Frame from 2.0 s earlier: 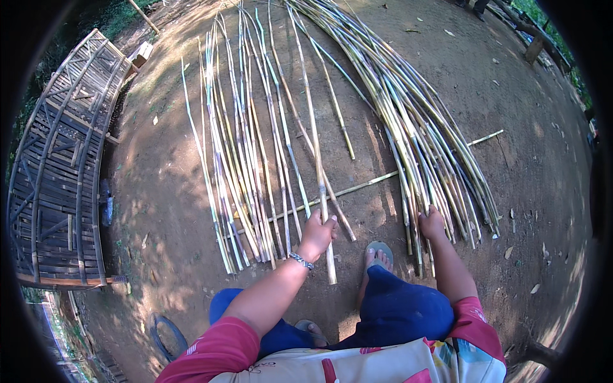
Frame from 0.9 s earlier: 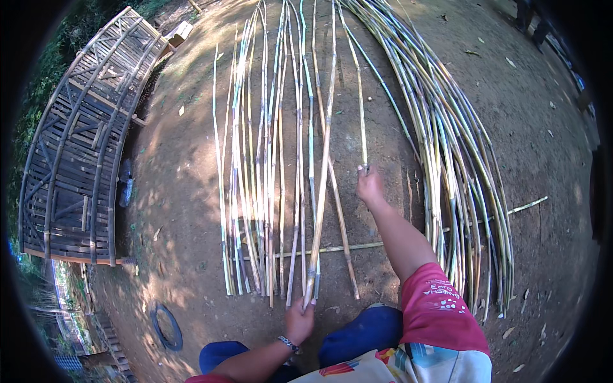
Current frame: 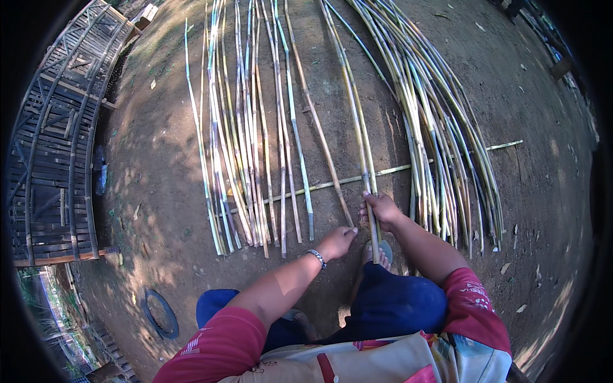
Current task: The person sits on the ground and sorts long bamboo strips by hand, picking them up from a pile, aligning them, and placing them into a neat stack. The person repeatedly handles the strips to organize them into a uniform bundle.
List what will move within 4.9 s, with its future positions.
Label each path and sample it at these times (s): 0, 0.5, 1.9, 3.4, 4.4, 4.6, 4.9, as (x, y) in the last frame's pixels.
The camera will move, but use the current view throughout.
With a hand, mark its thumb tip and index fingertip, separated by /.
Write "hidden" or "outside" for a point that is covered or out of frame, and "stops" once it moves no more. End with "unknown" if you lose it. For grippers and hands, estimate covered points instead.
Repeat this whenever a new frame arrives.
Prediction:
thick yellow bamboo pole: (356, 120) (335, 83) (321, 76) (314, 117) (306, 98) stops
slim yellow-green bamboo pole: (362, 120) (346, 73) (331, 70) (331, 121) (323, 102) (324, 97) (326, 95)
brownish bamboo pole: (307, 96) (299, 77) (308, 74) (308, 74) (301, 104) stops
left hand: (357, 230)/(351, 240) (349, 207)/(342, 211) (348, 215)/(355, 227) (340, 212)/(335, 213) (324, 231)/(309, 220) (325, 232)/(310, 221) (322, 236)/(310, 228)
right hand: (364, 194)/(363, 199) (349, 198)/(349, 202) (330, 188)/(338, 185) (340, 208)/(348, 206) (334, 213)/(342, 213) (337, 212)/(342, 210) (339, 213)/(347, 215)

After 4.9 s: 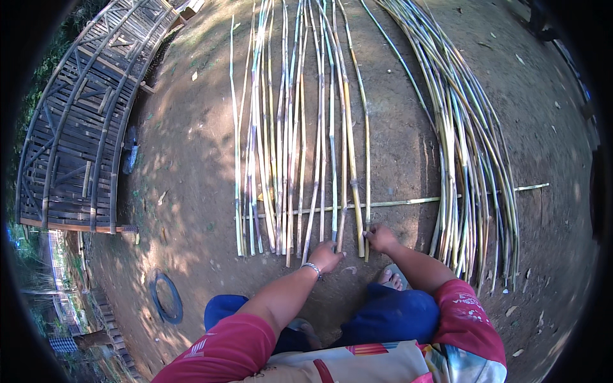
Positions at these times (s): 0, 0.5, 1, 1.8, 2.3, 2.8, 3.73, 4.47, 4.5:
few long bamboo poles: hidden hidden hidden hidden (491, 152) (479, 112) (463, 129) (439, 123) (433, 122)
left hand: (343, 254)/(333, 244) (338, 266)/(330, 260) (335, 272)/(328, 263) (306, 274)/(300, 268) (320, 282)/(315, 274) (320, 283)/(311, 274) (317, 274)/(309, 266) (357, 277)/(352, 266) (366, 276)/(361, 265)
right hand: (363, 233)/(370, 236) (396, 240)/(403, 237) (438, 242)/(454, 229) (451, 240)/(461, 229) (477, 238)/(486, 234) (503, 207)/(505, 200) (480, 229)/(486, 222) (440, 260)/(447, 241) (432, 261)/(443, 242)

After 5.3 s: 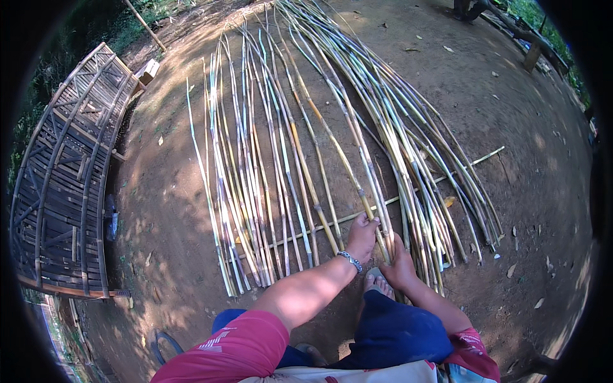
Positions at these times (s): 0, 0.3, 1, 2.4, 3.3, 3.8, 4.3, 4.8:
few long bamboo poles: (349, 139) (337, 145) (334, 167) (335, 165) (334, 169) (327, 167) (313, 123) (313, 123)
left hand: (376, 218)/(378, 214) (358, 190)/(360, 189) (350, 250)/(343, 245) (372, 280)/(369, 285) (363, 285)/(352, 282) (315, 298)/(314, 303) (288, 289)/(293, 289) (294, 275)/(297, 283)
right hand: (382, 264)/(396, 234) (352, 196)/(365, 178) (353, 238)/(353, 236) (362, 244)/(365, 232) (353, 243)/(360, 223) (353, 239)/(364, 218) (354, 244)/(363, 219) (361, 249)/(370, 224)

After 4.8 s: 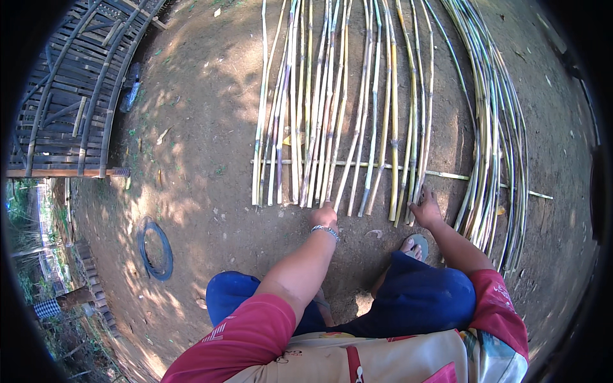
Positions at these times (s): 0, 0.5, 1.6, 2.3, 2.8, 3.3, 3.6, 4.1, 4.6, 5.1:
thin tan bamboo pole: (337, 96) (336, 95) (327, 61) hidden hidden hidden hidden hidden hidden hidden
left hand: (328, 203)/(326, 213) (329, 204)/(331, 207) (304, 191)/(305, 194) unknown
right hand: (410, 206)/(428, 186) (410, 211)/(424, 190) (437, 201)/(449, 182) (459, 349)/(474, 326) outside outside outside/(504, 380) unknown

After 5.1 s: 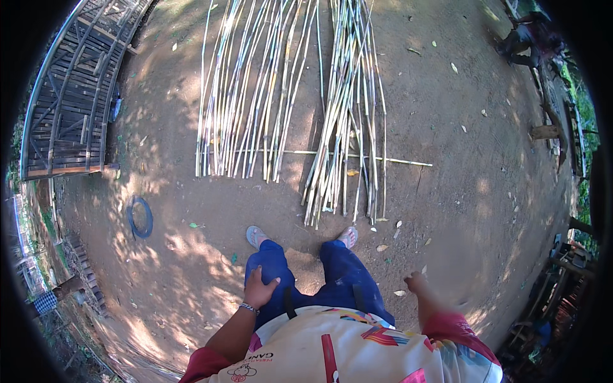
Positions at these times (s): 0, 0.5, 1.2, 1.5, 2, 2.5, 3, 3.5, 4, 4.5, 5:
bundle of long bamboo poles: (338, 105) (338, 105) (338, 105) (338, 105) (345, 131) (365, 109) (364, 115) (364, 126) (365, 130) (367, 131) (375, 114)
small bunch of bamboo poles: (372, 110) (372, 110) (372, 110) (372, 110) (374, 132) (380, 104) (396, 101) stops
left hand: (277, 281)/(257, 267) (276, 245)/(268, 243) (290, 191)/(281, 190) (315, 172)/(300, 165) (339, 164)/(321, 164) (361, 182)/(349, 174) (357, 192)/(351, 185) (363, 193)/(353, 184) (358, 191)/(354, 186) (357, 187)/(359, 187) (367, 192)/(371, 196)
right hand: (401, 279)/(409, 273) (333, 237)/(340, 227) (386, 217)/(390, 214) (394, 194)/(398, 191) (373, 181)/(376, 184) (384, 186)/(397, 187) (366, 175)/(370, 174) (360, 179)/(365, 182) (358, 185)/(361, 184) (363, 184)/(362, 185) (375, 182)/(369, 187)

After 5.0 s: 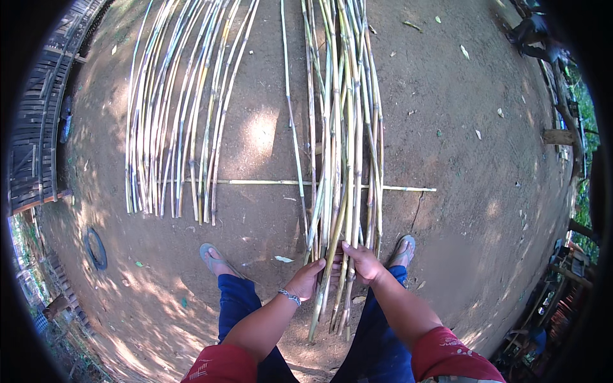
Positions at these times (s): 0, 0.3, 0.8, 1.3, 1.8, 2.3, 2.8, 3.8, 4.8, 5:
bundle of long bamboo poles: (340, 129) (342, 109) (354, 106) (348, 113) (348, 124) (338, 98) (316, 88) (268, 85) (233, 123) (234, 138)
left hand: (327, 262)/(337, 261) (329, 282)/(335, 276) (304, 306)/(309, 289) (331, 304)/(330, 285) (338, 303)/(337, 287) (331, 301)/(329, 290) (324, 317)/(314, 293) (288, 331)/(272, 318) (261, 255)/(255, 243) (261, 254)/(258, 246)
right hand: (343, 243)/(334, 248) (341, 251)/(339, 253) (397, 255)/(376, 260) (359, 261)/(342, 262) (334, 272)/(333, 265) (337, 273)/(334, 266) (321, 265)/(316, 264) (270, 235)/(263, 230) (237, 168)/(238, 173) (244, 173)/(245, 175)

